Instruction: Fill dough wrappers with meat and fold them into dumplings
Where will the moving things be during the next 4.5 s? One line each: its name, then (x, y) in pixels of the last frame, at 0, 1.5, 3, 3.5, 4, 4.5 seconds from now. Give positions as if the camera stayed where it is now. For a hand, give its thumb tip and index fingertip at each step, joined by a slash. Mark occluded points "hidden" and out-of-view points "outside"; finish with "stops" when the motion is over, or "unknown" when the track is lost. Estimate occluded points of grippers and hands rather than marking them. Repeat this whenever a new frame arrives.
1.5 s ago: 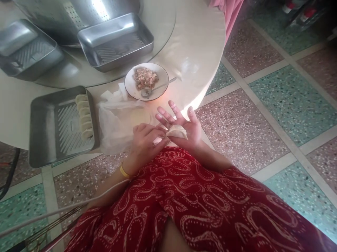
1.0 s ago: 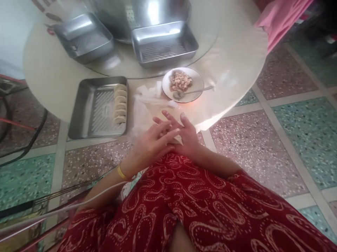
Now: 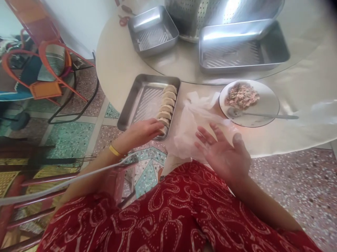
thin translucent plastic bag: (192, 130) (192, 130) (197, 134) (199, 127) (200, 129) (203, 129)
left hand: (160, 132)/(163, 129) (187, 164)/(191, 161) (179, 110)/(181, 105) (216, 145)/(217, 139) (211, 141)/(213, 136) (214, 139)/(211, 138)
right hand: (239, 129)/(212, 124) (246, 153)/(246, 145) (260, 165)/(259, 158) (229, 148)/(225, 143) (229, 147)/(226, 141) (226, 147)/(221, 140)

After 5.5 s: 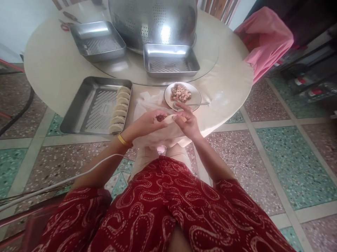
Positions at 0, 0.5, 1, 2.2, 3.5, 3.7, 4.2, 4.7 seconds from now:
round dough wrapper: (170, 119) (169, 118) (171, 116) (163, 116) (165, 120) (169, 120) stops
left hand: (168, 124)/(167, 120) (164, 114)/(166, 118) (168, 117)/(169, 111) (161, 116)/(157, 121) (150, 105)/(175, 108) (157, 106)/(179, 110) (159, 106)/(178, 109) (161, 110)/(174, 112)
right hand: (173, 116)/(172, 117) (173, 116)/(172, 116) (174, 114)/(171, 115) (165, 116)/(166, 118) (168, 138)/(164, 131) (168, 139)/(164, 132) (178, 139)/(174, 131) (180, 134)/(174, 134)

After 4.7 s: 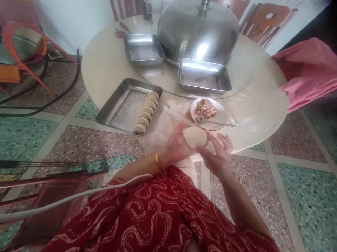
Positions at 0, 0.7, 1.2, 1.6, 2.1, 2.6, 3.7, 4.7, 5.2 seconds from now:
round dough wrapper: (194, 137) (188, 133) (191, 137) (190, 136) (193, 140) (190, 141) (190, 141) stops
metal spoon: (213, 122) (213, 122) (213, 122) (213, 122) (212, 119) (212, 118) (208, 115) (207, 117) (213, 108)
left hand: (188, 122)/(202, 128) (178, 120)/(198, 122) (184, 123)/(200, 127) (184, 123)/(200, 126) (190, 127)/(204, 130) (185, 128)/(198, 131) (185, 129)/(199, 133) stops
right hand: (200, 149)/(195, 148) (197, 144)/(194, 142) (193, 146)/(190, 145) (192, 148)/(191, 147) (233, 124)/(230, 123) (230, 119)/(231, 120) (228, 115)/(227, 113) (228, 113)/(222, 112) (217, 109)/(215, 111)

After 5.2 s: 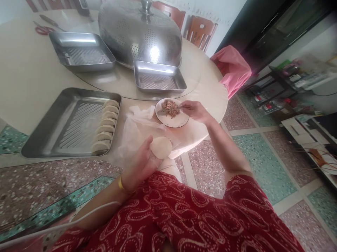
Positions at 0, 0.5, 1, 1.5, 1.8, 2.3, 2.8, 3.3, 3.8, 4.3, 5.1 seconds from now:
round dough wrapper: (161, 147) (163, 146) (164, 148) (167, 147) (167, 147) (168, 146) (168, 145) (169, 143) stops
metal spoon: (175, 107) (176, 109) (179, 114) (182, 116) (184, 120) (183, 125) (182, 120) (183, 124) (184, 128) (187, 149) (192, 149)
left hand: (154, 136)/(168, 137) (156, 135)/(169, 133) (157, 136)/(170, 136) (160, 136)/(174, 138) (161, 135)/(175, 137) (162, 135)/(175, 138) (161, 135)/(175, 137) (163, 132)/(175, 135) (162, 128)/(174, 128) (161, 129)/(172, 128) (162, 131)/(175, 130)
right hand: (179, 108)/(178, 110) (178, 111)/(175, 111) (183, 117)/(179, 117) (190, 119)/(186, 119) (192, 123)/(188, 123) (193, 125)/(188, 126) (190, 122)/(186, 124) (195, 123)/(191, 125) (201, 124)/(197, 126) (207, 159)/(203, 157) (220, 165)/(215, 160)

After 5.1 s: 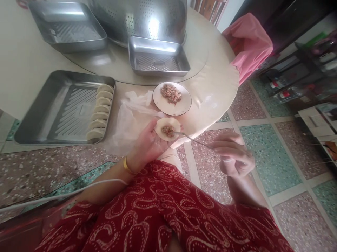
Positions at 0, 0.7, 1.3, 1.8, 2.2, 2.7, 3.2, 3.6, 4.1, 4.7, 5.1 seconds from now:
metal spoon: (191, 139) (190, 145) (192, 139) (196, 135) (193, 136) (189, 101) (186, 103) (184, 107) (187, 111) (192, 120) (194, 130)
right hand: (221, 158)/(215, 153) (218, 164)/(213, 159) (217, 158)/(212, 154) (221, 154)/(216, 149) (217, 154)/(210, 152) (197, 107)/(193, 106) (195, 110)/(191, 110) (193, 112)/(189, 112) (203, 111)/(198, 112) (216, 130)/(211, 128) (215, 135)/(211, 132)

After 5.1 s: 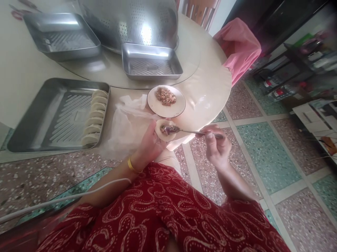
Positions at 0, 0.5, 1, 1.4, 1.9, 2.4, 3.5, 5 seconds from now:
metal spoon: (187, 132) (187, 123) (196, 119) (189, 133) (187, 128) (187, 126) (185, 128) (185, 131)
right hand: (207, 135)/(203, 133) (206, 116)/(203, 119) (218, 114)/(211, 114) (217, 138)/(210, 137) (215, 136)/(210, 134) (212, 135)/(208, 132) (198, 128)/(197, 124) (210, 140)/(208, 137)

